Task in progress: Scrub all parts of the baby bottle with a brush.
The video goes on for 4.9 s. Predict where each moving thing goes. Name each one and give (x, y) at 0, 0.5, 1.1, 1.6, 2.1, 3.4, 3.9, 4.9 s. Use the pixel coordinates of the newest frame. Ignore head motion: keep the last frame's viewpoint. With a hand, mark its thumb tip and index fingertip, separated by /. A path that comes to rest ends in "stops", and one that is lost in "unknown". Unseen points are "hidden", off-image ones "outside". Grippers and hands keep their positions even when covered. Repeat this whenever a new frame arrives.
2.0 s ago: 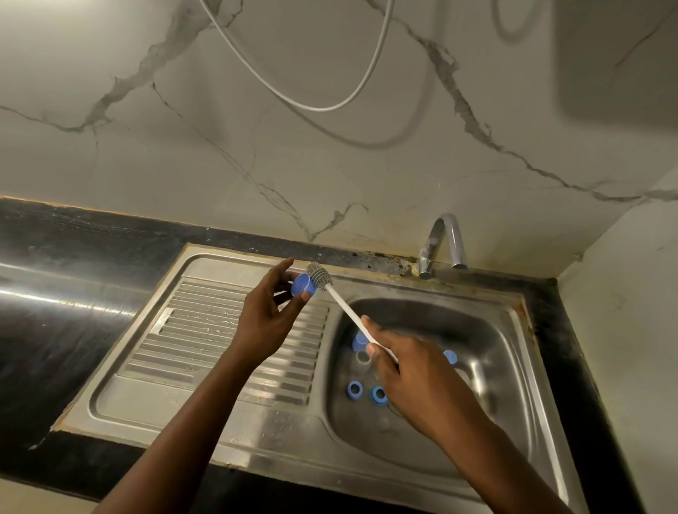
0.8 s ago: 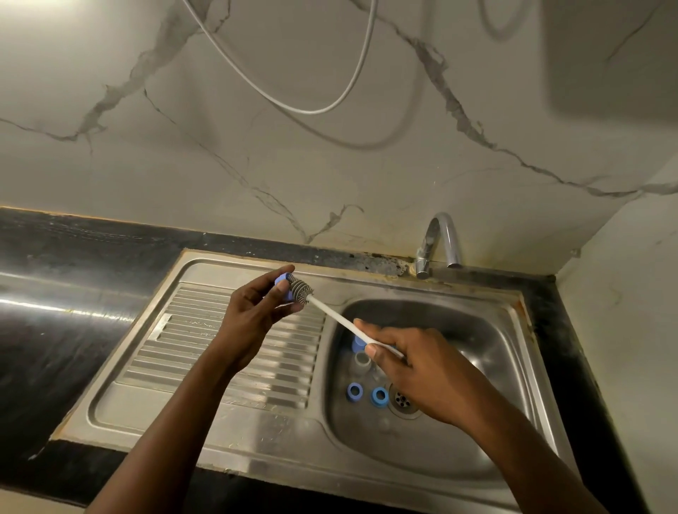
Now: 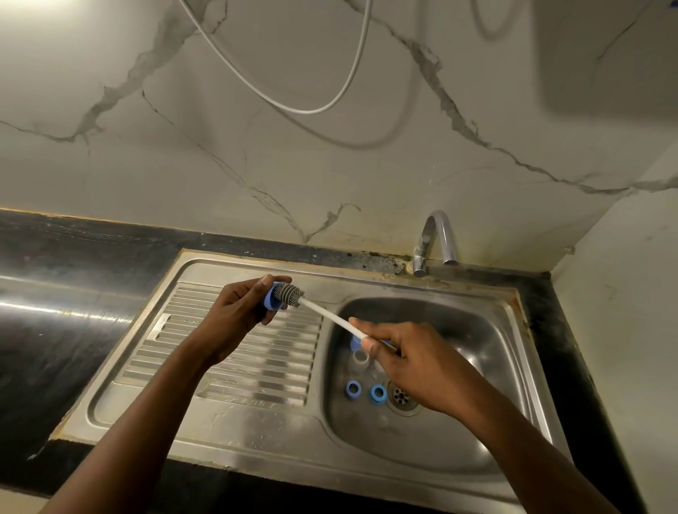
white and grey bottle brush: (374, 341) (378, 362) (461, 368) (504, 380) (536, 393) (361, 370) (293, 372) (305, 377)
light blue bottle collar ring: (273, 296) (293, 305) (383, 310) (459, 375) (476, 400) hidden hidden hidden
clear bottle nipple: hidden hidden (200, 383) (200, 383) (200, 383) (200, 383) (200, 383) (220, 328)
left hand: (265, 279)/(290, 284) (283, 287)/(304, 290) (353, 303)/(360, 300) (438, 391)/(431, 374) (462, 417)/(449, 404) (315, 373)/(306, 372) (208, 384)/(181, 371) (208, 308)/(219, 320)
right hand: (367, 341)/(350, 319) (376, 356)/(358, 336) (457, 359)/(446, 331) (499, 373)/(489, 347) (533, 390)/(523, 363) (359, 365)/(346, 344) (289, 369)/(277, 347) (299, 376)/(284, 354)

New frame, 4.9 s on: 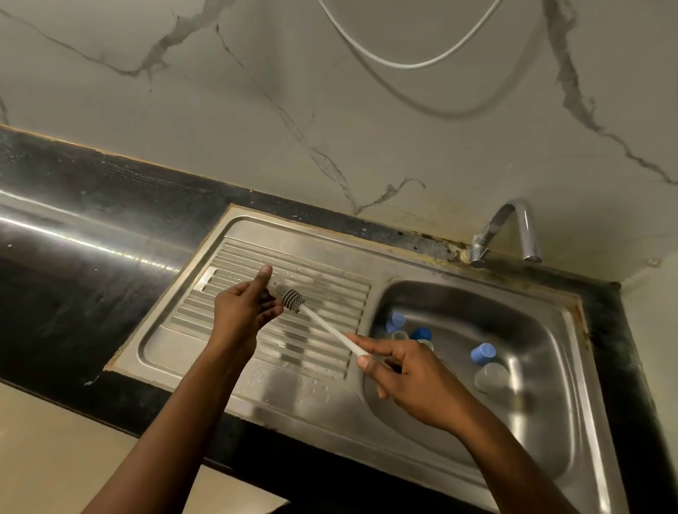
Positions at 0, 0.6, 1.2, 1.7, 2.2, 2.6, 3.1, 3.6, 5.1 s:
white and grey bottle brush: (368, 357) (381, 342) (375, 348) (384, 342) (381, 355) (388, 337) (381, 359) (395, 339) (394, 333)
clear bottle nipple: (275, 291) (289, 279) (297, 267) (298, 276) (304, 263) (299, 271) (296, 257) (298, 262) (326, 262)
left hand: (268, 270)/(275, 284) (286, 262)/(296, 270) (298, 246)/(311, 253) (296, 257)/(304, 265) (303, 243)/(316, 250) (297, 253)/(306, 262) (294, 237)/(310, 246) (296, 246)/(304, 243) (316, 260)/(320, 255)
right hand: (362, 355)/(347, 330) (376, 338)/(363, 311) (370, 343)/(352, 332) (377, 337)/(366, 304) (372, 341)/(351, 333) (386, 353)/(367, 305) (374, 343)/(350, 334) (390, 337)/(377, 315) (382, 328)/(370, 311)

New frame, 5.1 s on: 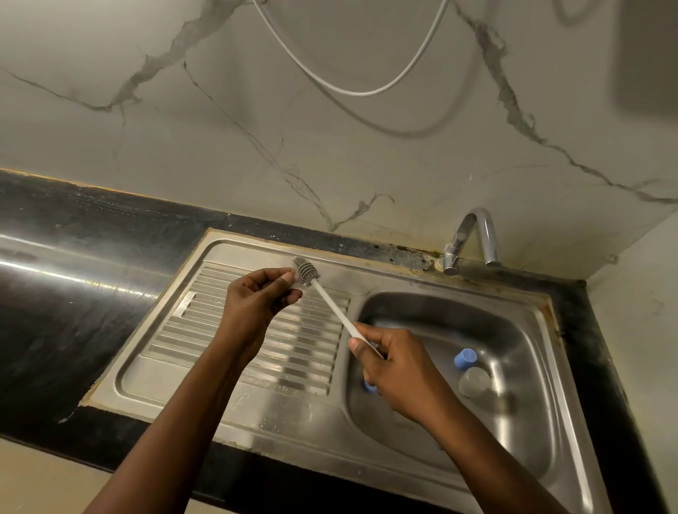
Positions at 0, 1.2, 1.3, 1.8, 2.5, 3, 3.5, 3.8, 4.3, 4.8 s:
white and grey bottle brush: (367, 344) (356, 345) (357, 350) (365, 348) (361, 356) (357, 356) (357, 348) (355, 357) (346, 351) (365, 368)
clear bottle nipple: (299, 280) (284, 267) (284, 265) (293, 282) (278, 275) (273, 283) (291, 290) (277, 279) (289, 301) (313, 309)
left hand: (289, 279)/(293, 273) (284, 272)/(281, 264) (281, 270)/(278, 263) (285, 285)/(287, 275) (276, 276)/(275, 269) (272, 287)/(274, 278) (284, 290)/(288, 280) (273, 281)/(275, 273) (286, 295)/(289, 290) (314, 307)/(316, 302)
right hand: (354, 340)/(343, 324) (343, 341)/(335, 323) (344, 345)/(335, 326) (354, 344)/(343, 336) (350, 350)/(335, 338) (345, 350)/(333, 341) (343, 341)/(331, 333) (342, 352)/(330, 345) (335, 344)/(329, 327) (354, 360)/(345, 343)

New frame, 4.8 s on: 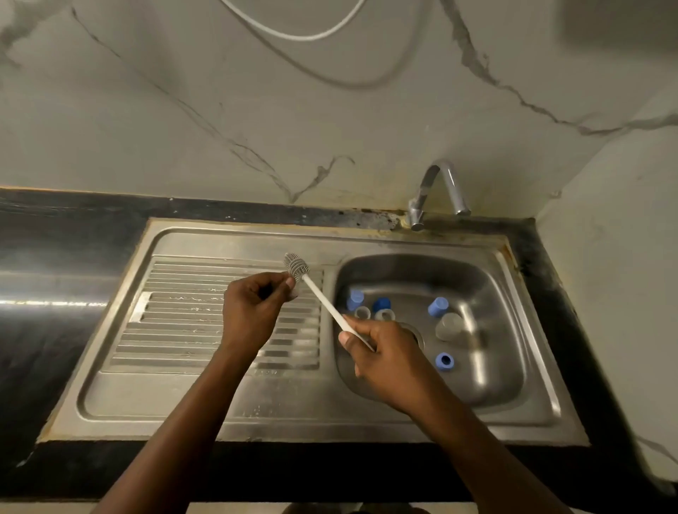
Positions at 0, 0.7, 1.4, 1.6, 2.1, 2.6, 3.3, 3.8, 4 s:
white and grey bottle brush: (356, 336) (477, 341) (530, 365) (532, 368) (537, 365) (564, 320) (556, 338) (563, 329) (563, 329)
clear bottle nipple: (291, 286) (404, 315) hidden hidden hidden (447, 383) stops
left hand: (289, 284)/(290, 279) (416, 315)/(416, 299) (455, 378)/(450, 368) (450, 384)/(444, 375) (455, 389)/(447, 374) (492, 335)/(492, 341) (500, 336)/(507, 340) (466, 316)/(471, 319) (430, 300)/(434, 306)
right hand: (343, 331)/(331, 315) (474, 335)/(467, 320) (539, 361)/(528, 343) (542, 363)/(531, 346) (549, 362)/(536, 346) (582, 321)/(574, 302) (560, 332)/(565, 324) (549, 319)/(557, 301) (513, 302)/(517, 286)

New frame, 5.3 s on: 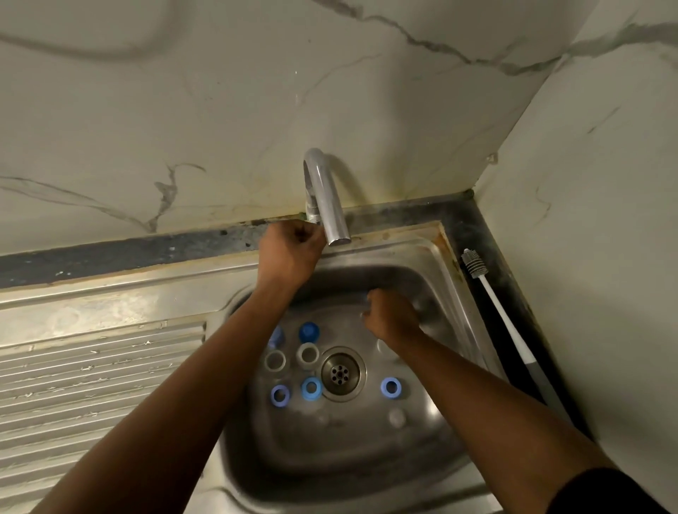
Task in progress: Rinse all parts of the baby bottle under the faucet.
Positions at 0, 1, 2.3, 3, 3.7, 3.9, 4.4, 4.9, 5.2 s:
light blue bottle cap: (367, 307) (340, 284) (327, 260) (323, 262) (307, 259) (311, 261) (331, 266) (330, 254) (325, 257)
chrome faucet handle: (315, 225) (308, 238) stops
left hand: (326, 232)/(324, 241) (293, 238)/(300, 248) (312, 275)/(337, 277) (312, 266)/(319, 254) (295, 255)/(303, 243) (296, 256)/(307, 246) (315, 252)/(330, 258) (314, 245)/(323, 247) (310, 250)/(320, 253)
right hand: (365, 313)/(372, 299) (351, 282)/(354, 263) (316, 265)/(331, 249) (335, 261)/(331, 244) (325, 275)/(319, 247) (327, 284)/(325, 252) (341, 259)/(332, 241) (351, 287)/(333, 250) (342, 296)/(315, 261)

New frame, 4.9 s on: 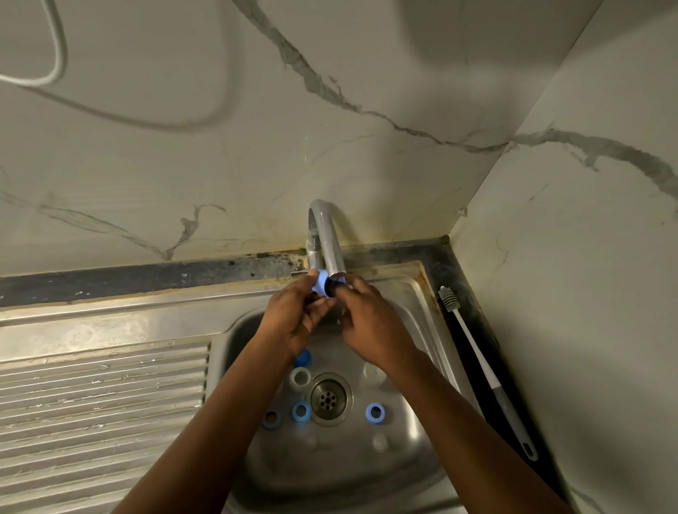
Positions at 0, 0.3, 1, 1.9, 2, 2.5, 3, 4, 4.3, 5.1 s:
light blue bottle cap: (327, 284) (323, 286) (313, 287) (320, 289) (317, 292) (318, 295) (320, 289) (329, 293) (329, 295) (296, 321)
left hand: (314, 276)/(321, 278) (310, 280)/(319, 283) (306, 274)/(319, 283) (311, 286)/(323, 289) (307, 284)/(321, 292) (310, 281)/(328, 302) (307, 284)/(328, 302) (292, 300)/(302, 299) (295, 302)/(306, 302) (298, 327)/(291, 308)
right hand: (344, 313)/(330, 281) (336, 321)/(314, 290) (325, 293)/(324, 281) (322, 295)/(326, 278) (322, 297)/(321, 291) (325, 307)/(322, 286) (328, 282)/(323, 282) (320, 306)/(330, 279) (322, 298)/(329, 282) (310, 314)/(291, 339)

